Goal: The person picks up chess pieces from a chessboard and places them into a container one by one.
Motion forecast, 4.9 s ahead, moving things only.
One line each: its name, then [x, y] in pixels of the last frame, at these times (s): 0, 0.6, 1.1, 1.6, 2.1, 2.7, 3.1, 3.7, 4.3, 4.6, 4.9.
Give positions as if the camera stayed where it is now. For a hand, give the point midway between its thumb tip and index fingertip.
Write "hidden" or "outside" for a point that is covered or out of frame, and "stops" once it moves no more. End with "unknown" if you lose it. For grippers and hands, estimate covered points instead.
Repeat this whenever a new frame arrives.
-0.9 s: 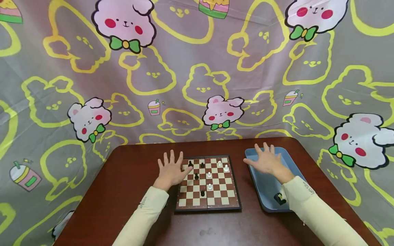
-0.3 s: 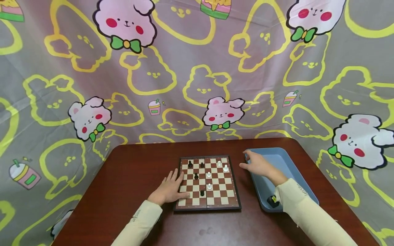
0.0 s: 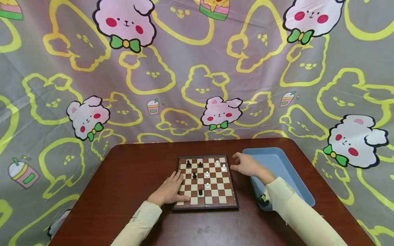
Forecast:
white chess piece: [223, 167] [223, 167] [223, 167] [223, 167] [223, 167] [222, 167] [222, 167] [221, 164] [231, 157] [239, 156] [248, 154]
right hand: [231, 162] [223, 165] [222, 167] [221, 167] [221, 169] [221, 170] [220, 169] [219, 165] [230, 159] [238, 158] [247, 157]

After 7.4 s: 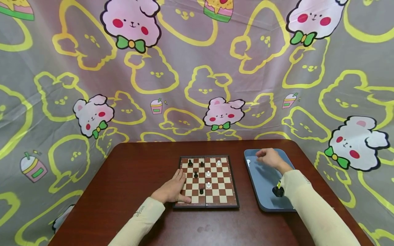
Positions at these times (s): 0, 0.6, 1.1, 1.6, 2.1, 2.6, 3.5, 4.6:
right hand: [256, 158] [243, 156] [232, 159] [224, 161] [222, 162] [219, 164] stops

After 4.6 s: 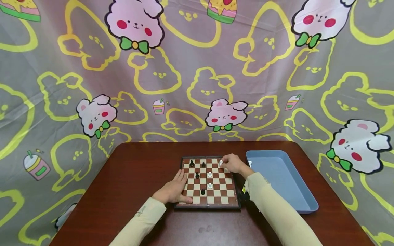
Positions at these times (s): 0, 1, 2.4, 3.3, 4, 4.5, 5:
white chess piece: [221, 163] [233, 156] [258, 158] [263, 162] [261, 165] stops
right hand: [220, 166] [232, 158] [257, 161] [263, 166] [257, 163] [243, 166] [226, 173]

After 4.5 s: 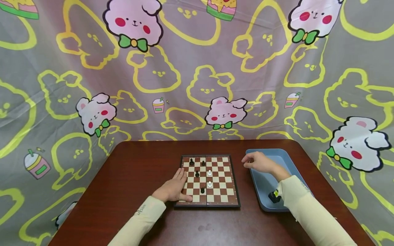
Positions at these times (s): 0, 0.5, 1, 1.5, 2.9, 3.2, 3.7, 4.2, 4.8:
white chess piece: [210, 184] [210, 184] [210, 184] [210, 184] [210, 184] [210, 184] [213, 177] [220, 171] [234, 162]
right hand: [242, 164] [226, 171] [214, 178] [209, 183] [209, 186] [209, 186] [212, 179] [219, 173] [232, 165]

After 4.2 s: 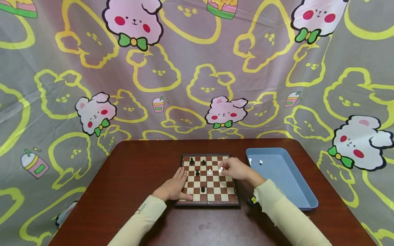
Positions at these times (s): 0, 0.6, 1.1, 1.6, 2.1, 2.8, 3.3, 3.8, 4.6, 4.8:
white chess piece: [220, 170] [234, 161] [245, 160] [252, 159] [257, 160] [260, 163] [260, 167] stops
right hand: [219, 172] [232, 164] [244, 162] [252, 162] [256, 162] [259, 166] [260, 168] [257, 164] [234, 164] [229, 166]

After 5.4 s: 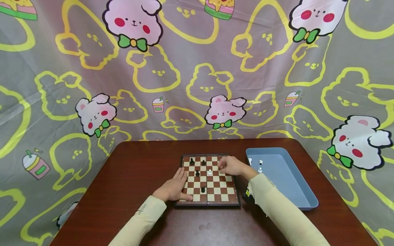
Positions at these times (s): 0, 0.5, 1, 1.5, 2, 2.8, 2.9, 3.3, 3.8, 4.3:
white chess piece: [210, 172] [210, 172] [210, 172] [209, 172] [209, 172] [211, 172] [211, 172] [215, 168] [223, 164] [231, 162]
right hand: [218, 171] [212, 172] [209, 173] [208, 174] [208, 174] [210, 175] [210, 175] [214, 171] [221, 166] [230, 163]

